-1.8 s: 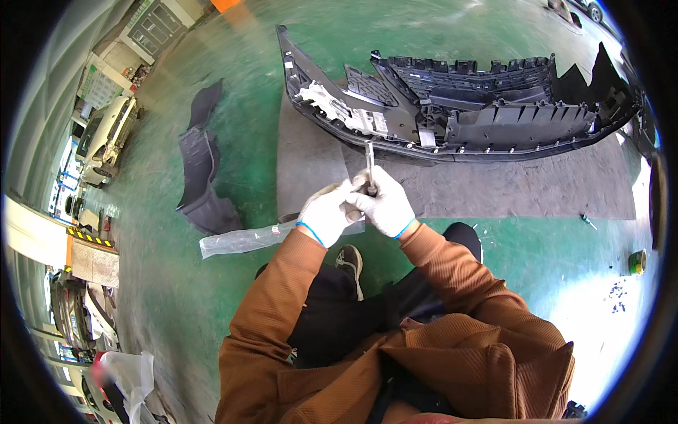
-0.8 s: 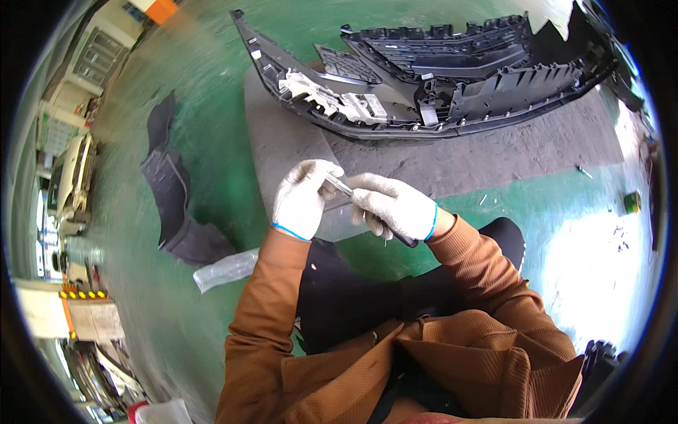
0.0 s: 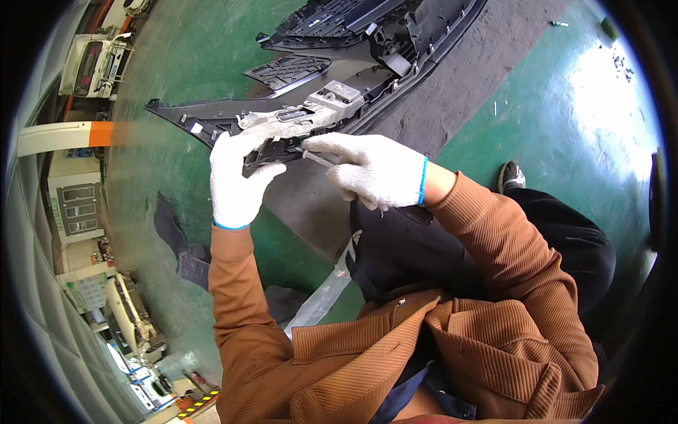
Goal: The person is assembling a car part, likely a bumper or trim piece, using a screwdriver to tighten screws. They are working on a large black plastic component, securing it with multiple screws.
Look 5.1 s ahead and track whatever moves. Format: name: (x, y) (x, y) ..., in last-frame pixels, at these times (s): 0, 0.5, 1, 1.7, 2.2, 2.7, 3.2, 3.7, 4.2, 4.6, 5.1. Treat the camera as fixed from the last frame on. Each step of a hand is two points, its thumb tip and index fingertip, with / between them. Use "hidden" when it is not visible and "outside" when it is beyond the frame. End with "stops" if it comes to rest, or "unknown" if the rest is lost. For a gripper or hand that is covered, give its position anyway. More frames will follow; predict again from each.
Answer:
screwdriver with dark handle and metal shaft: (358, 180) (352, 172) (349, 180) (350, 180) (351, 180) (359, 178) (350, 175) (336, 177) (354, 173) (354, 174) (350, 179)
left hand: (280, 171)/(260, 140) (284, 169)/(266, 147) (298, 170)/(281, 142) (296, 158)/(293, 145) (299, 157)/(298, 144) (301, 158)/(296, 144) (297, 157)/(293, 145) (298, 153)/(293, 133) (305, 157)/(284, 116) (307, 158)/(282, 117) (309, 161)/(273, 120)
right hand: (343, 174)/(314, 148) (320, 164)/(291, 142) (307, 160)/(297, 164) (339, 179)/(339, 160) (369, 202)/(375, 160) (370, 196)/(384, 140) (367, 189)/(364, 154) (371, 201)/(357, 157) (383, 202)/(383, 175) (380, 202)/(385, 167) (381, 206)/(379, 171)

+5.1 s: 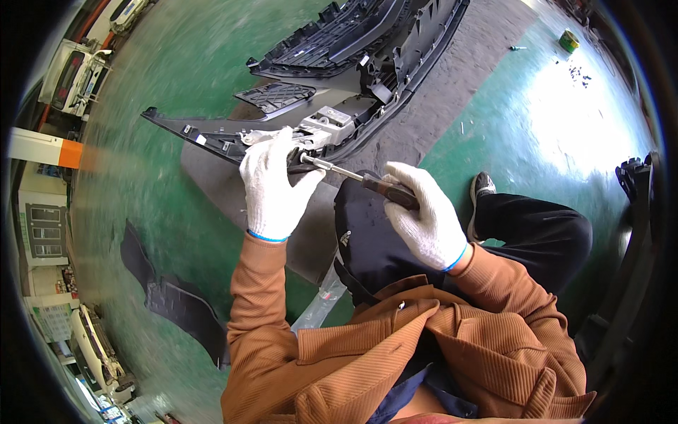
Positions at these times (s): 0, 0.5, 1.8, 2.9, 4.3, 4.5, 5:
left hand: (317, 172)/(291, 130) (316, 172)/(292, 132) (296, 175)/(292, 143) (296, 173)/(288, 155) (292, 174)/(281, 154) stops
right hand: (393, 203)/(392, 172) (399, 194)/(393, 175) (395, 191)/(391, 163) (390, 189)/(380, 172) (383, 191)/(376, 166) (382, 197)/(374, 188) (370, 193)/(366, 183)

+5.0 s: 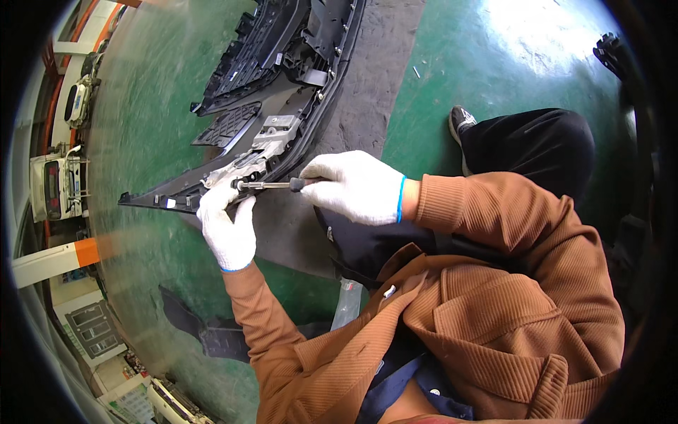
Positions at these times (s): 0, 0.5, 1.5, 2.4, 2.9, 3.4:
screwdriver with dark handle and metal shaft: (293, 184) (292, 187) (350, 103) (344, 110) (345, 104) (340, 109)
left hand: (247, 199)/(234, 188) (249, 203)/(231, 188) (253, 209)/(214, 193) (320, 121)/(309, 113) stops
right hand: (310, 193)/(308, 183) (314, 195)/(301, 179) (356, 109)/(356, 109) (353, 112)/(350, 112) (349, 106)/(345, 107) (353, 112)/(344, 109)

